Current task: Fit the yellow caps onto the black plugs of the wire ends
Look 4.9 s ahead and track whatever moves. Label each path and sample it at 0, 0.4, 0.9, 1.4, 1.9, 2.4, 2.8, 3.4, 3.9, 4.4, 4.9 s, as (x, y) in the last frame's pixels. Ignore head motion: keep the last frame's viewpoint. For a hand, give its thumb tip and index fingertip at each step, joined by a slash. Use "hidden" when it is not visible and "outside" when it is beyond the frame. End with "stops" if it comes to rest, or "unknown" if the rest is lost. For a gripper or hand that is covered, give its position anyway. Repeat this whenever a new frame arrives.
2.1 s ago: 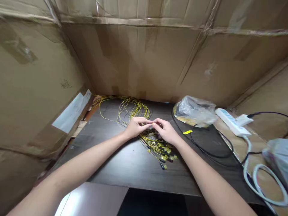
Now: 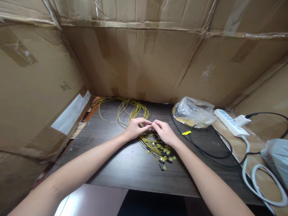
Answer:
right hand: (152, 123)/(152, 130) (151, 123)/(151, 126) (151, 124)/(152, 128) (151, 124)/(152, 128) (151, 124)/(152, 128) (151, 122)/(151, 127) (150, 126)/(151, 121) (151, 126)/(148, 121) (150, 126)/(148, 123) stops

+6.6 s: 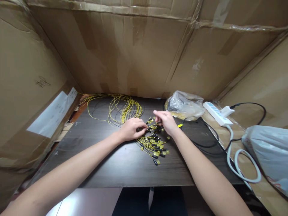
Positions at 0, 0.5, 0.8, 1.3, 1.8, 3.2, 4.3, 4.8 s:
left hand: (146, 129)/(147, 130) (141, 129)/(146, 133) (150, 129)/(156, 125) (220, 170)/(212, 165) (214, 160)/(193, 156) unknown

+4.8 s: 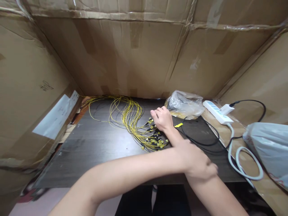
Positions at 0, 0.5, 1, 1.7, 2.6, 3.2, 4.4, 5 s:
left hand: (216, 168)/(201, 164) (155, 127)/(157, 126) (148, 121)/(148, 123) (146, 123)/(146, 122) (147, 125)/(147, 123) (146, 123)/(146, 123) (145, 120)/(146, 118) (143, 118)/(145, 118)
right hand: (151, 111)/(153, 118) (161, 107)/(160, 112) (158, 109)/(157, 113) (153, 118)/(150, 119) (154, 117)/(151, 118) (151, 118)/(148, 118) (150, 119)/(148, 120) (148, 118)/(146, 118)

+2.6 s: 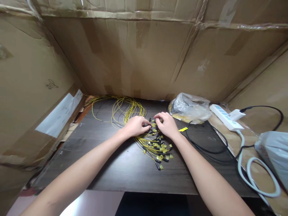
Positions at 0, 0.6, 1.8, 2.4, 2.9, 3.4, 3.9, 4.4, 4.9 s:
left hand: (150, 127)/(151, 126) (149, 125)/(149, 124) (148, 122)/(150, 119) stops
right hand: (157, 119)/(154, 120) (154, 120)/(151, 120) (154, 121)/(151, 121) (151, 120)/(150, 120) (148, 121)/(149, 120) (148, 121)/(149, 120) (148, 120)/(148, 120) (148, 121)/(148, 120) (149, 119)/(149, 124)

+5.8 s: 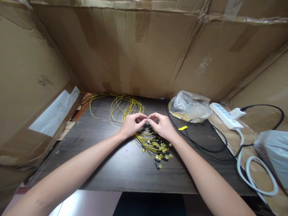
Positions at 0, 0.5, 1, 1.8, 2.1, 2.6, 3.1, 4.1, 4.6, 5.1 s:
right hand: (148, 120)/(147, 120) (149, 117)/(149, 124) (149, 120)/(148, 120) (148, 119)/(147, 122) (149, 117)/(149, 125) (147, 119)/(148, 119) (148, 116)/(149, 125) (148, 120)/(148, 120) (148, 118)/(149, 124) (148, 118)/(148, 123)

